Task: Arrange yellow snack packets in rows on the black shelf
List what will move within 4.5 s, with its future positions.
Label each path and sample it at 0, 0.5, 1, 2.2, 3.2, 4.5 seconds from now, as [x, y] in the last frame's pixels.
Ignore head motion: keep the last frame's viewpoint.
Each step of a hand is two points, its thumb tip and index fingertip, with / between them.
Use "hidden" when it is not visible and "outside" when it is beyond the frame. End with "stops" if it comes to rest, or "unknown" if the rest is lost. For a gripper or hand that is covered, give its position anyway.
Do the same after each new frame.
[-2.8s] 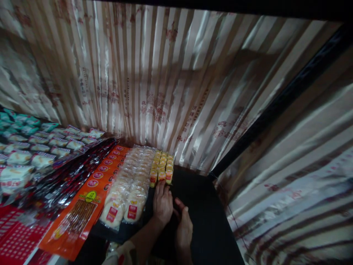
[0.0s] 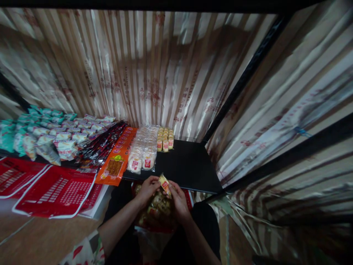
yellow snack packet: [164, 184] [171, 174] [175, 151] [174, 145] [172, 146] [172, 147]
left hand: [162, 182]/[161, 181] [169, 176]/[163, 176] [169, 165]/[170, 160] [166, 157]/[167, 150] [168, 159]/[169, 151] [161, 204]/[167, 201]
right hand: [169, 185]/[166, 182] [173, 175]/[172, 174] [177, 153]/[178, 148] [177, 146]/[176, 141] [173, 147]/[175, 146] [167, 185]/[164, 184]

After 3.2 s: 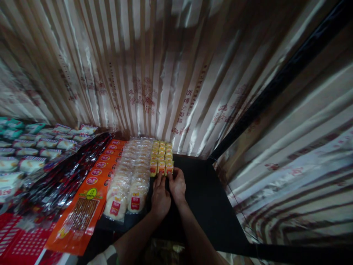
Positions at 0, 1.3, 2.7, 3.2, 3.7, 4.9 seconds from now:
yellow snack packet: hidden hidden outside outside outside [164, 198]
left hand: [164, 192]/[165, 177] outside outside outside/[144, 255] outside/[155, 253] [165, 212]/[161, 196]
right hand: [171, 172]/[172, 169] [162, 252]/[157, 246] outside/[156, 249] [158, 262]/[160, 253] unknown

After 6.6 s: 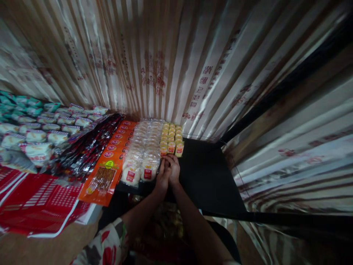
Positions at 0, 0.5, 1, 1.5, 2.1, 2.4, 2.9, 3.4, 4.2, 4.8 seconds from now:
yellow snack packet: hidden hidden hidden [160, 211] [164, 214] [172, 209] [177, 194] [180, 166] [172, 153] [171, 153]
left hand: [169, 169]/[165, 160] [161, 215]/[166, 210] [162, 223]/[163, 218] [159, 225]/[161, 206] [161, 224]/[159, 206] [169, 213]/[169, 204] [174, 200]/[173, 199] [175, 185]/[174, 178] [168, 175]/[170, 161] [169, 168]/[168, 160]
right hand: [167, 162]/[162, 159] [171, 196]/[166, 190] [172, 212]/[166, 203] [167, 219]/[163, 210] [173, 231]/[167, 216] [182, 222]/[178, 210] [188, 202]/[186, 194] [184, 170]/[184, 161] [175, 158]/[177, 151] [174, 162]/[171, 156]

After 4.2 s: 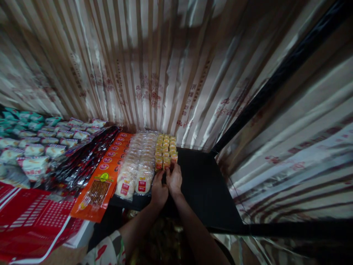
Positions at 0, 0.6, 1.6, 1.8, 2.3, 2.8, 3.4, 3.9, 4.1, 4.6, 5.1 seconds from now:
yellow snack packet: hidden hidden hidden hidden hidden [159, 237] [174, 217] [180, 174] [178, 167] [174, 166] [174, 165]
left hand: [162, 186]/[165, 171] [163, 178]/[162, 170] [143, 238]/[147, 226] [148, 228]/[150, 218] [149, 231]/[153, 219] [150, 246]/[153, 234] [167, 226]/[168, 217] [172, 194]/[173, 182] [172, 187]/[172, 176] [168, 184]/[169, 172] [168, 187]/[170, 174]
right hand: [169, 168]/[171, 162] [169, 173]/[166, 166] [157, 237]/[152, 224] [156, 232]/[151, 219] [157, 224]/[157, 218] [167, 241]/[164, 236] [173, 228]/[173, 214] [182, 178]/[183, 171] [180, 172]/[180, 165] [176, 169]/[177, 163] [175, 168]/[176, 160]

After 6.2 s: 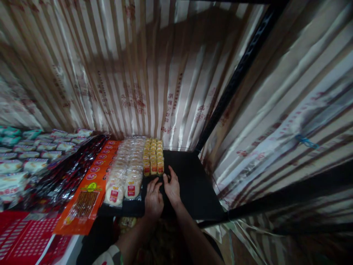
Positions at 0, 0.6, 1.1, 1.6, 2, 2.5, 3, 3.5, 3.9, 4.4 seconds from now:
yellow snack packet: hidden hidden hidden hidden [146, 239] [153, 224] [157, 211] [153, 182] [148, 173] [147, 171]
left hand: [157, 193]/[163, 184] [140, 253]/[147, 240] [145, 241]/[148, 230] [147, 240]/[150, 239] [145, 232]/[143, 236] [148, 222]/[150, 225] [152, 217]/[154, 219] [151, 203]/[152, 197] [151, 189]/[150, 181] [150, 187]/[149, 180]
right hand: [166, 175]/[168, 167] [153, 237]/[149, 229] [154, 239]/[150, 225] [156, 246]/[148, 231] [153, 252]/[150, 234] [159, 233]/[158, 222] [157, 220]/[157, 214] [155, 187]/[154, 179] [150, 178]/[151, 173] [150, 179]/[150, 174]

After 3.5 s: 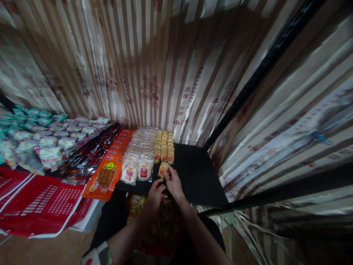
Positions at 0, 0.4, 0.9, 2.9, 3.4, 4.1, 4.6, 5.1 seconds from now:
yellow snack packet: [164, 169] [159, 161] stops
yellow snack packet: hidden hidden hidden hidden hidden [161, 214] [164, 207] [166, 206]
left hand: [163, 185]/[163, 181] [162, 174]/[161, 168] [161, 173]/[160, 167] unknown
right hand: [166, 173]/[165, 167] [161, 165]/[162, 161] [162, 166]/[162, 162] [170, 206]/[168, 204] unknown

